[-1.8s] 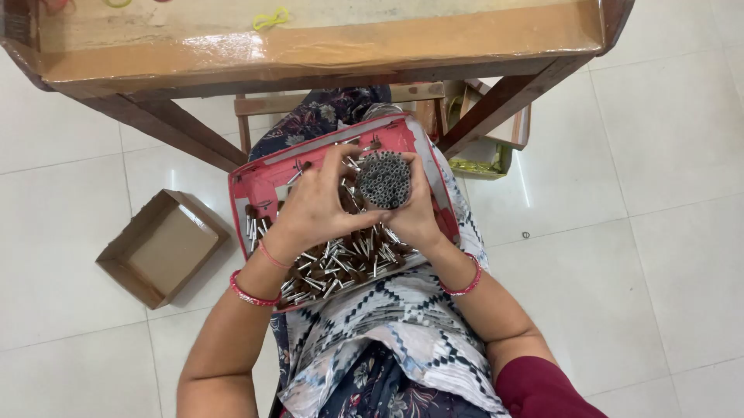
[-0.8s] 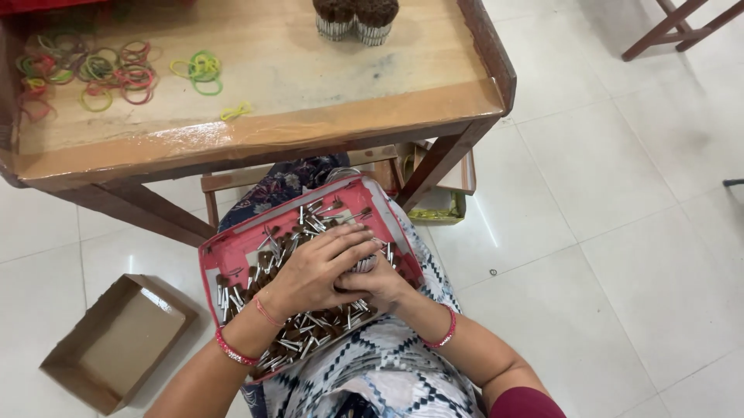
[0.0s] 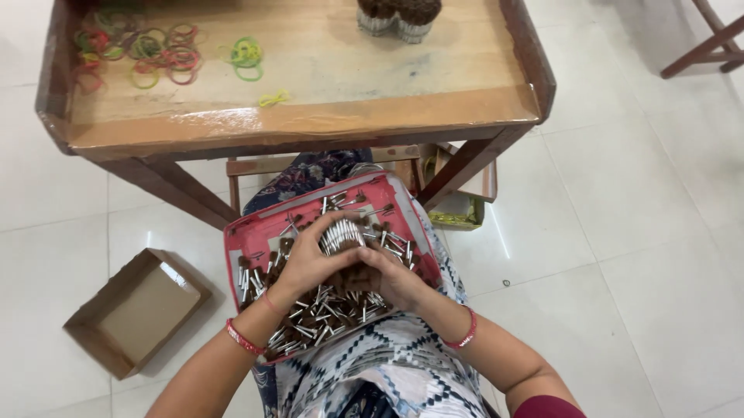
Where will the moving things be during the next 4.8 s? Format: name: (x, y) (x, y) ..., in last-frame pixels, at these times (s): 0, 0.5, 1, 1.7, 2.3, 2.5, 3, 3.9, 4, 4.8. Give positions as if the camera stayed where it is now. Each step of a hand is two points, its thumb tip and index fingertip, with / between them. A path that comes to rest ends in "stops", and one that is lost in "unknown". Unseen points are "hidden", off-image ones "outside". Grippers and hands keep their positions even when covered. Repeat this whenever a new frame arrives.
round bundle of brown brush heads: (346, 247) (346, 66) (335, 45) (353, 55) (349, 59) (347, 61) (347, 61) (347, 61) (347, 62) (347, 67)
left hand: (364, 258)/(358, 218) (310, 37)/(325, 37) (330, 81)/(310, 41) (379, 69)/(364, 31) (371, 50)/(371, 29) (359, 22)/(349, 9) (371, 67)/(371, 26) (374, 44)/(366, 17) (369, 57)/(362, 57) (355, 85)/(350, 56)
right hand: (364, 251)/(346, 247) (336, 104)/(343, 52) (335, 96)/(348, 36) (401, 57)/(398, 51) (393, 66)/(395, 58) (393, 67)/(396, 59) (393, 71)/(394, 63) (384, 79)/(378, 65) (376, 82)/(367, 64) (405, 84)/(401, 76)

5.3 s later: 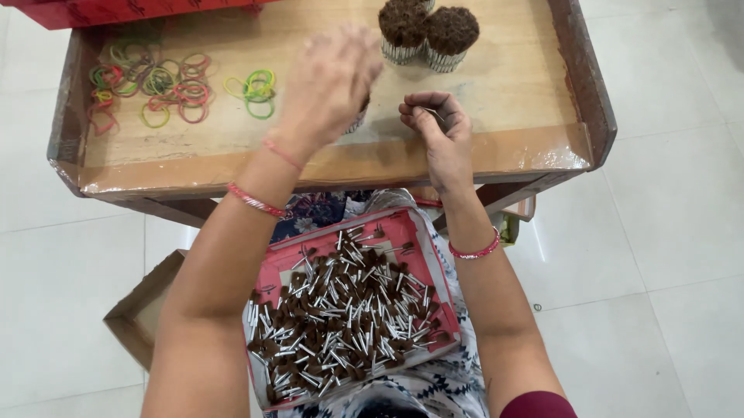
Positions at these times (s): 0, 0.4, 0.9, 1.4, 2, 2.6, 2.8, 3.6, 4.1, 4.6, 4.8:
round bundle of brown brush heads: (356, 111) (345, 74) (383, 111) hidden hidden hidden hidden hidden hidden hidden hidden
small bunch of brush heads with silver ferrules: hidden hidden hidden hidden hidden hidden (335, 266) (342, 299) (340, 296) (341, 300) (324, 291)
left hand: (373, 56)/(369, 28) (355, 106)/(337, 49) (387, 101)/(377, 30) (213, 285)/(216, 279) (281, 256)/(277, 249) (296, 262)/(287, 256) (306, 289)/(295, 279) (279, 301)/(274, 283) (290, 332)/(288, 319) (265, 280)/(262, 274) (299, 315)/(291, 306)
right hand: (418, 110)/(415, 101) (425, 105)/(422, 95) (412, 105)/(410, 97) (423, 249)/(434, 223) (366, 279)/(361, 254) (346, 282)/(334, 277) (335, 264)/(321, 260) (335, 295)/(322, 297) (335, 292)/(325, 289) (331, 297)/(325, 300) (317, 292)/(310, 286)

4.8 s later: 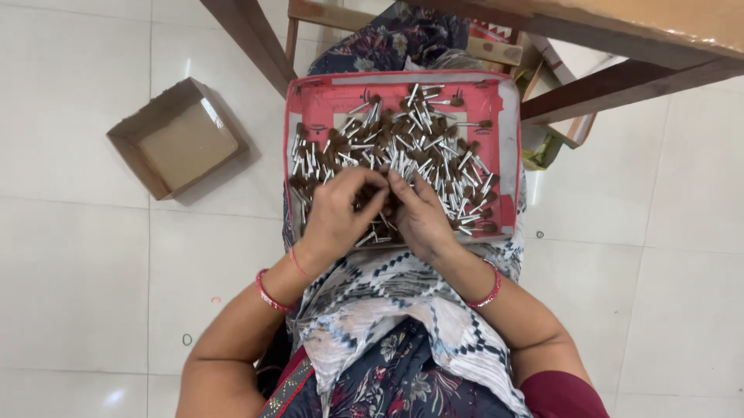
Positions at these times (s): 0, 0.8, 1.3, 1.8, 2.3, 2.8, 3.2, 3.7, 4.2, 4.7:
small bunch of brush heads with silver ferrules: (403, 181) (416, 189) (416, 195) (405, 184) (396, 186) (405, 176) (428, 167) (394, 186) (412, 191) (408, 167)
left hand: (383, 194)/(378, 183) (388, 216)/(391, 161) (320, 137)/(311, 122) (379, 202)/(383, 183) (376, 179)/(383, 160) (384, 206)/(396, 192) (378, 202)/(374, 193) (383, 163)/(379, 130) (341, 131)/(342, 120) (371, 172)/(368, 159)
right hand: (398, 179)/(387, 172) (408, 188)/(402, 193) (410, 188)/(398, 197) (399, 174)/(379, 181) (388, 188)/(378, 183) (404, 172)/(389, 172) (419, 163)/(404, 164) (388, 185)/(378, 184) (400, 189)/(400, 208) (402, 164)/(394, 169)

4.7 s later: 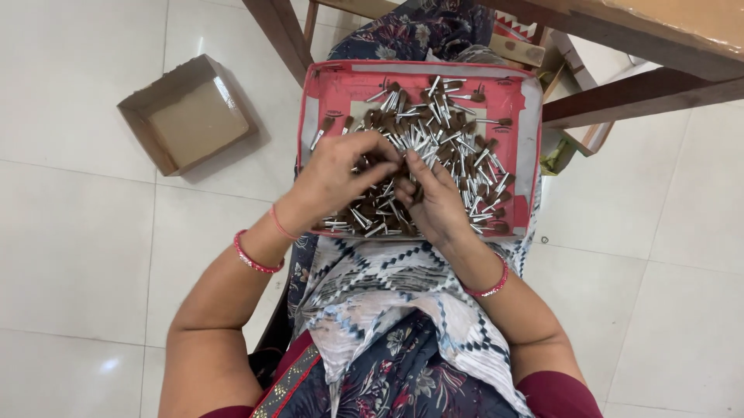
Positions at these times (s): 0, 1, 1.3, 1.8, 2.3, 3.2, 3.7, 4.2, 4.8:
small bunch of brush heads with silver ferrules: (421, 160) (418, 164) (415, 185) (428, 182) (444, 169) (446, 172) (448, 174) (433, 194) (468, 197)
left hand: (384, 163)/(383, 149) (393, 180)/(391, 169) (411, 215)/(426, 142) (342, 98)/(339, 81) (399, 146)/(399, 134) (380, 135)/(416, 123) (404, 151)/(408, 137) (421, 227)/(454, 175) (394, 171)/(412, 152)
right hand: (415, 157)/(406, 161) (412, 165)/(401, 159) (405, 175)/(394, 182) (414, 176)/(415, 183) (439, 157)/(428, 156) (438, 166)/(428, 169) (440, 169)/(428, 164) (417, 185)/(411, 179) (459, 183)/(453, 190)

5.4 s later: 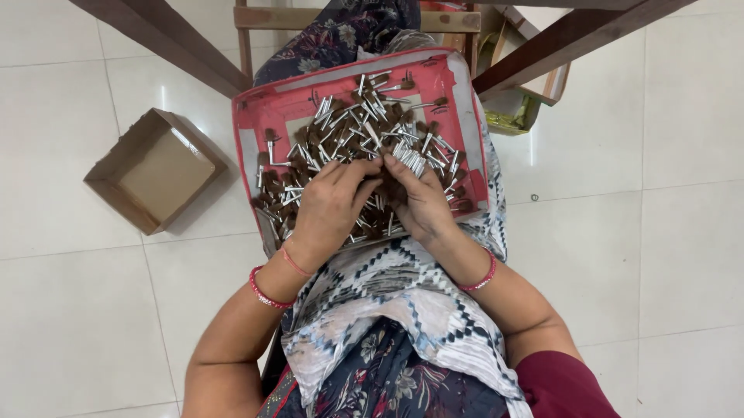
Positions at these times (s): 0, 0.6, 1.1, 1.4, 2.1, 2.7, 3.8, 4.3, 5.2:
small bunch of brush heads with silver ferrules: (405, 165) (402, 176) (414, 196) (408, 189) (445, 173) (406, 178) (404, 200) (404, 186) (387, 187)
left hand: (376, 183)/(373, 172) (362, 165)/(358, 135) (399, 242)/(406, 178) (296, 166)/(296, 150) (351, 198)/(360, 172) (382, 197)/(376, 185) (382, 214)/(382, 154) (321, 138)/(314, 123) (361, 186)/(362, 169)
right hand: (395, 162)/(386, 153) (391, 175)/(382, 168) (399, 194)/(390, 190) (394, 181)/(395, 198) (432, 170)/(422, 162) (390, 183)/(381, 171) (387, 206)/(383, 205) (392, 183)/(383, 181) (374, 200)/(366, 186)

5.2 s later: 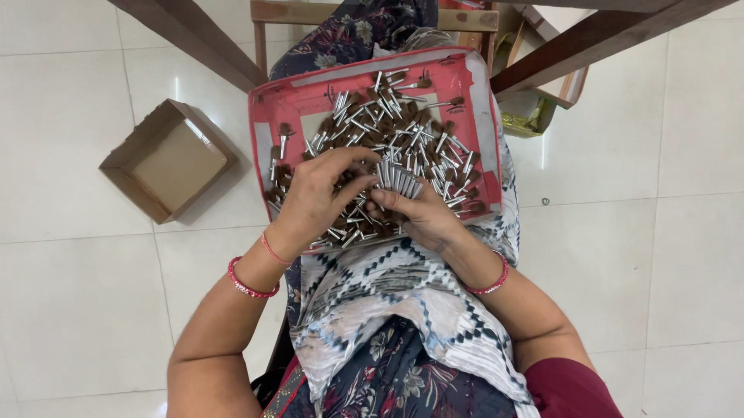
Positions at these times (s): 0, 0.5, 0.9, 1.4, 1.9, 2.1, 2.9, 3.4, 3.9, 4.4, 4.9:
small bunch of brush heads with silver ferrules: (396, 183) (399, 186) (409, 196) (445, 185) (452, 182) (456, 181) (436, 174) (430, 199) (444, 183) (442, 184) (436, 164)
left hand: (370, 181)/(372, 164) (392, 219)/(387, 182) (413, 218)/(422, 162) (416, 131)/(416, 116) (398, 124)/(417, 115) (402, 128)/(409, 116) (413, 199)/(424, 185) (424, 233)/(450, 187) (385, 123)/(402, 112) (373, 141)/(381, 124) (403, 178)/(401, 155)
right hand: (382, 196)/(375, 182) (388, 191)/(379, 181) (397, 205)/(387, 196) (445, 169)/(429, 171) (439, 183)/(433, 177) (444, 179)/(437, 173) (428, 175)/(417, 170) (410, 200)/(406, 174) (429, 179)/(424, 181) (430, 179)/(425, 174) (419, 161)/(412, 151)

